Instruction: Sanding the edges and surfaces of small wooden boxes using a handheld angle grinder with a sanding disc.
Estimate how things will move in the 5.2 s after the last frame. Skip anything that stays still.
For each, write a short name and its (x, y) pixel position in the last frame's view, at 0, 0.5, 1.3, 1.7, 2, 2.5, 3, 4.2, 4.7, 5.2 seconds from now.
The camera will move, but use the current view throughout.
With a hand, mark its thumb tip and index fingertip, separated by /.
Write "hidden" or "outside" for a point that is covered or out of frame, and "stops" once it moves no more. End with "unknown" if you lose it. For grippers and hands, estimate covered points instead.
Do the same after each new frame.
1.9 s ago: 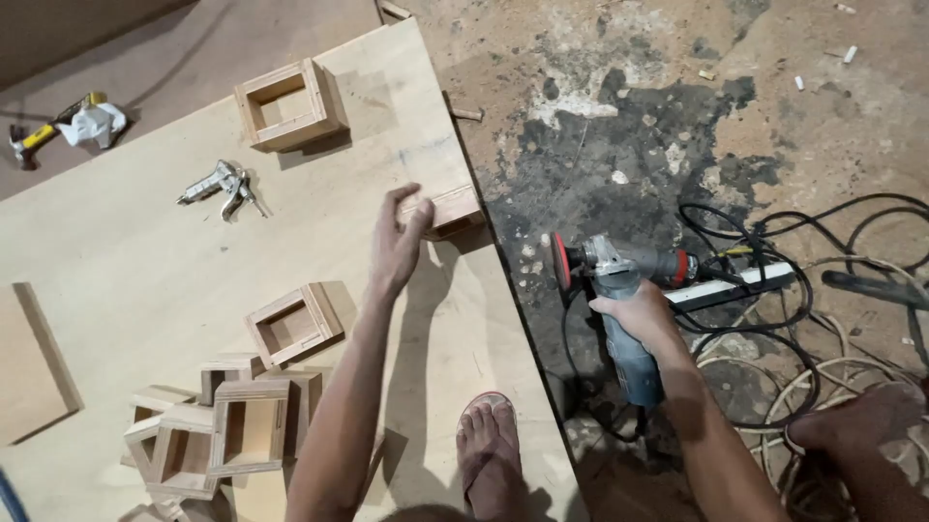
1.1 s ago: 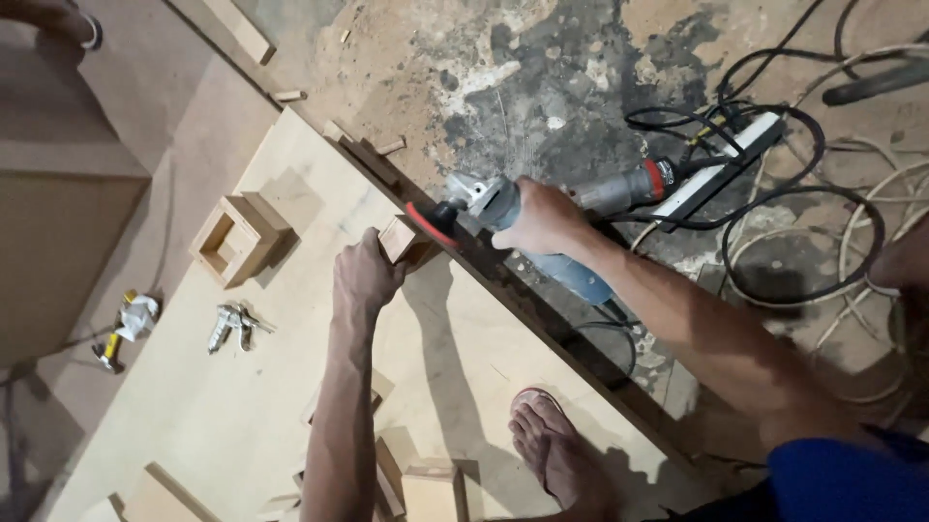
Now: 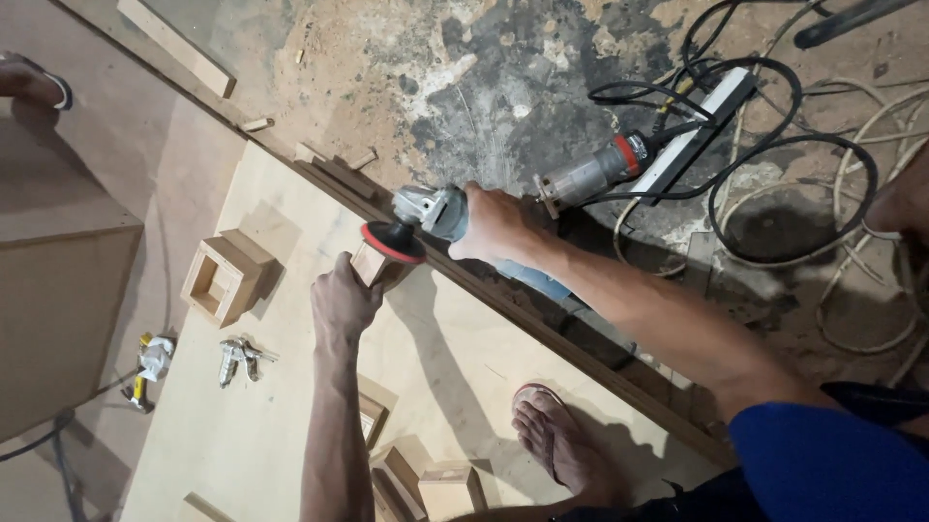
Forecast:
blue angle grinder with red sanding disc: (472, 235) (512, 233) (491, 233) (562, 256) (572, 251) (510, 242) (488, 234) (569, 273) (583, 262) (573, 253)
small plywood box: (380, 264) (377, 266) (378, 265) (379, 288) (386, 277) (394, 255) (396, 253) (288, 447) stops
small plywood box: (219, 280) (219, 280) (219, 280) (219, 280) (219, 280) (219, 280) (219, 280) (212, 288) (272, 272) (351, 276)
left hand: (378, 287)/(351, 269) (378, 288)/(350, 278) (377, 286)/(351, 272) (379, 323)/(322, 294) (379, 321)/(338, 301) (386, 288)/(359, 274) (387, 286)/(361, 276) (242, 325)/(180, 307) (302, 298)/(211, 305) (344, 306)/(318, 291)
right hand: (443, 250)/(463, 210) (483, 244)/(513, 205) (460, 248)/(480, 206) (531, 270)/(559, 236) (534, 266)/(567, 227) (466, 256)/(492, 213) (450, 251)/(477, 200) (540, 281)/(559, 261) (540, 271)/(563, 239) (531, 266)/(559, 227)

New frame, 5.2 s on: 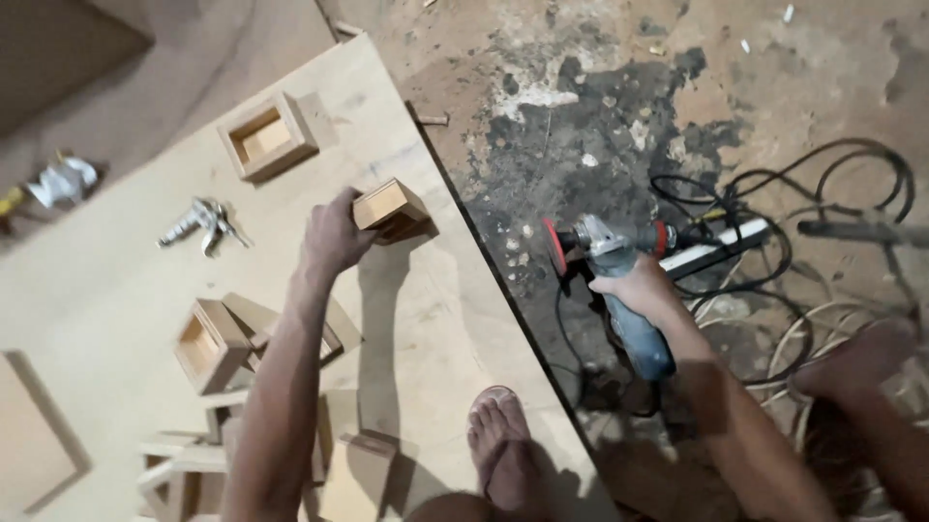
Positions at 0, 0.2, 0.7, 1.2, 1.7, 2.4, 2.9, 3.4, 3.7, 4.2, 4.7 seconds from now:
blue angle grinder with red sanding disc: (621, 287) (616, 280) (571, 227) (550, 210) (541, 220) (543, 219) (563, 228) (547, 213) (544, 214) (548, 227) (553, 227)
small plywood box: (389, 210) (425, 195) (420, 195) (421, 199) (422, 201) (419, 199) (418, 195) (415, 198) stops
left hand: (381, 230)/(364, 203) (416, 219)/(403, 197) (410, 212)/(404, 194) (410, 215)/(405, 195) (409, 215)/(406, 197) (407, 217)/(402, 195) (407, 214)/(402, 192) (402, 214)/(399, 193) stops
right hand: (584, 280)/(614, 262) (576, 265)/(609, 241) (541, 222)/(568, 199) (524, 209)/(550, 187) (518, 222)/(544, 200) (515, 220)/(542, 200) (538, 220)/(561, 199) (520, 211)/(547, 192) (520, 214)/(547, 191) (521, 224)/(546, 206) (528, 226)/(552, 205)

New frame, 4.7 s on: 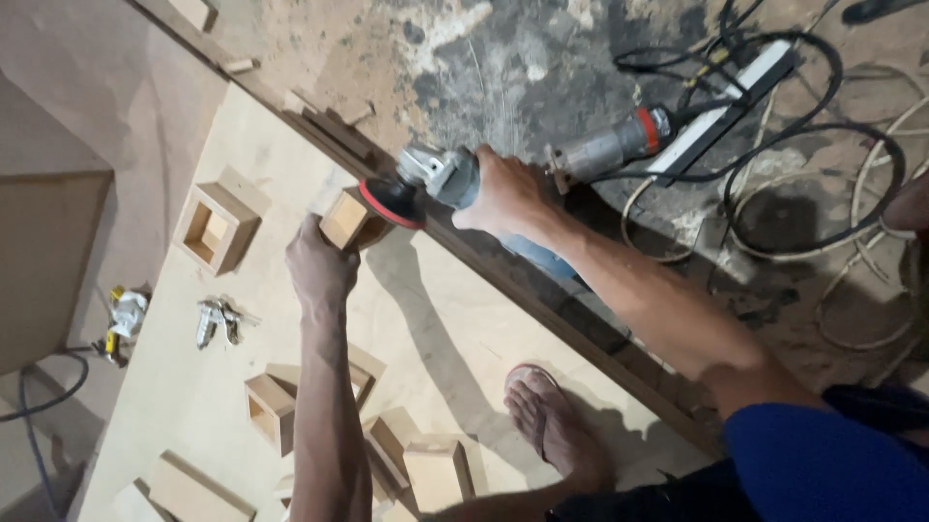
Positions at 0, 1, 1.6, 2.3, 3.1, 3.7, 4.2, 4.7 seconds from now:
blue angle grinder with red sanding disc: (482, 199) (490, 196) (470, 191) (583, 202) (487, 187) (479, 174) (494, 179) (489, 174)
small plywood box: (353, 219) (357, 214) (357, 215) (340, 261) (372, 202) stops
left hand: (347, 246)/(328, 234) (349, 243)/(328, 229) (347, 246)/(329, 230) (354, 277)/(289, 256) (378, 236)/(346, 226) stops
right hand: (449, 216)/(476, 171) (453, 211)/(481, 169) (432, 206)/(460, 158) (524, 206)/(571, 158) (444, 204)/(475, 154) (436, 200)/(466, 146) (455, 195)/(482, 151) (453, 195)/(474, 153)

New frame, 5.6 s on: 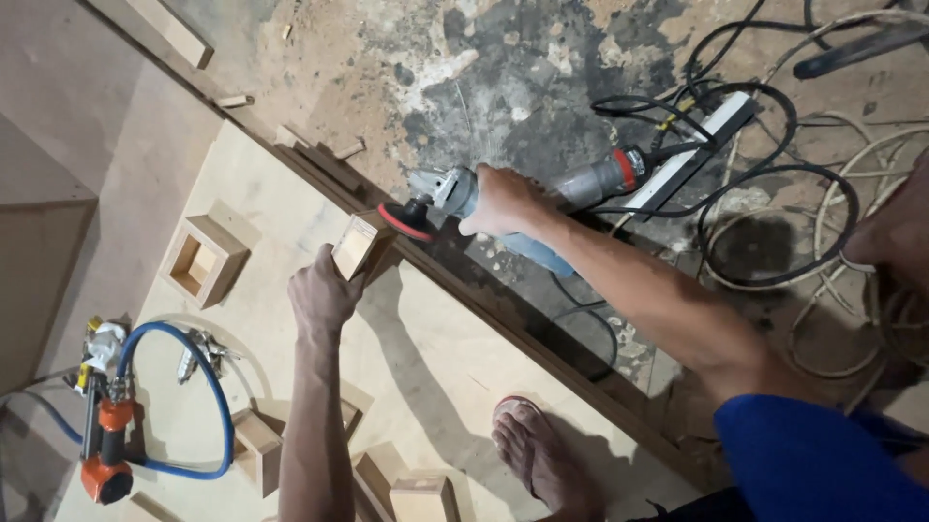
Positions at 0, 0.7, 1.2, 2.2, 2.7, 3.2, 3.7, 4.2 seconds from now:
blue angle grinder with red sanding disc: (486, 215) (491, 215) (489, 211) (552, 240) (580, 287) (575, 296) (605, 292) (580, 268)
small plywood box: (361, 246) (366, 246) (363, 250) (336, 276) (326, 334) (351, 336) (402, 323) (378, 260)
left hand: (364, 274)/(334, 266) (367, 272)/(336, 267) (366, 274)/(336, 266) (350, 309)/(332, 300) (355, 349)/(312, 330) (372, 357)/(331, 340) (398, 356)/(369, 306) (384, 287)/(356, 271)
right hand: (456, 231)/(479, 187) (466, 230)/(487, 184) (462, 226)/(481, 187) (516, 242)/(532, 204) (536, 304)/(561, 279) (548, 295)/(564, 284) (583, 287)/(591, 279) (549, 273)/(555, 259)

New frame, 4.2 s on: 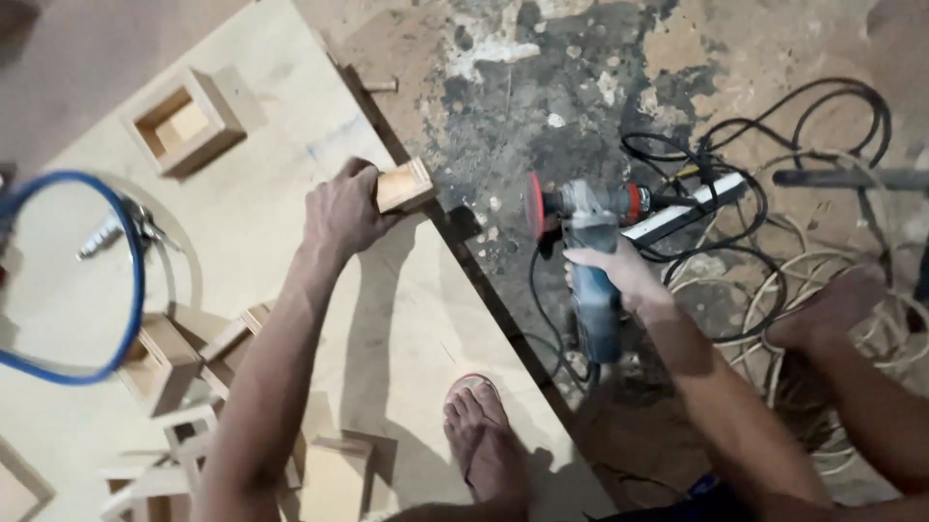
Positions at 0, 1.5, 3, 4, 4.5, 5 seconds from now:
blue angle grinder with red sanding disc: (592, 264) (536, 234) (531, 231) (534, 235) (533, 232) (529, 230)
right hand: (563, 259)/(568, 250) (496, 224)/(511, 195) (490, 221)/(508, 197) (494, 227)/(507, 203) (490, 225)/(505, 193) (490, 226)/(498, 207)

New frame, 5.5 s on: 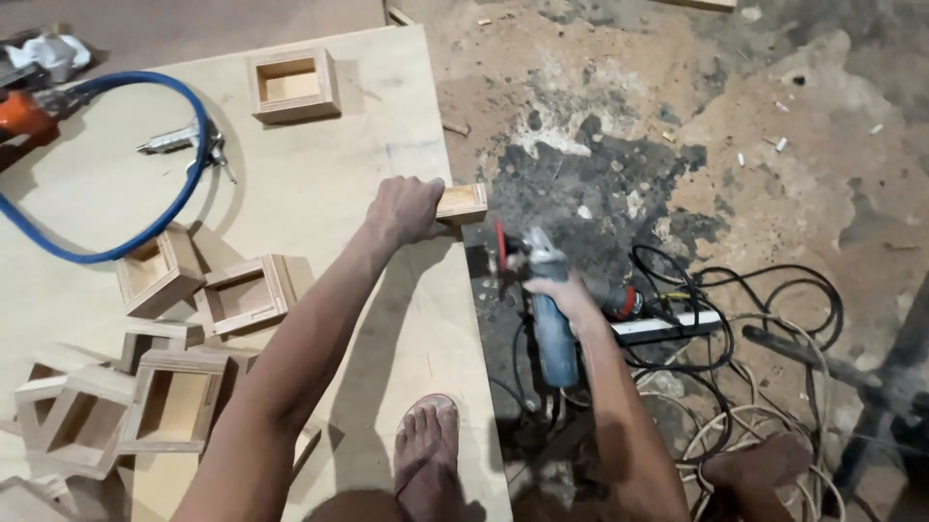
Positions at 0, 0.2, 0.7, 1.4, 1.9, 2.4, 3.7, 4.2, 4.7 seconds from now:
blue angle grinder with red sanding disc: (549, 302) (573, 330) (596, 347) (595, 348) (590, 334) (559, 277) (543, 263) (547, 290) (565, 330)
small plywood box: (459, 203) (457, 196) (424, 166) (420, 207) (433, 209) (440, 191) (435, 194) (453, 198) (433, 201)
left hand: (452, 234)/(431, 201) (462, 218)/(428, 194) (440, 216)/(417, 167) (444, 210)/(417, 175) (413, 233)/(404, 197) (423, 213)/(412, 179) (422, 212)/(411, 180) (439, 225)/(428, 176) (416, 221)/(403, 183)
right hand: (515, 288)/(532, 273) (546, 320)/(554, 313) (570, 336)/(578, 332) (570, 333)/(578, 329) (567, 316)/(577, 305) (531, 259)/(541, 240) (520, 247)/(534, 234) (524, 271)/(537, 264) (543, 309)/(550, 298)

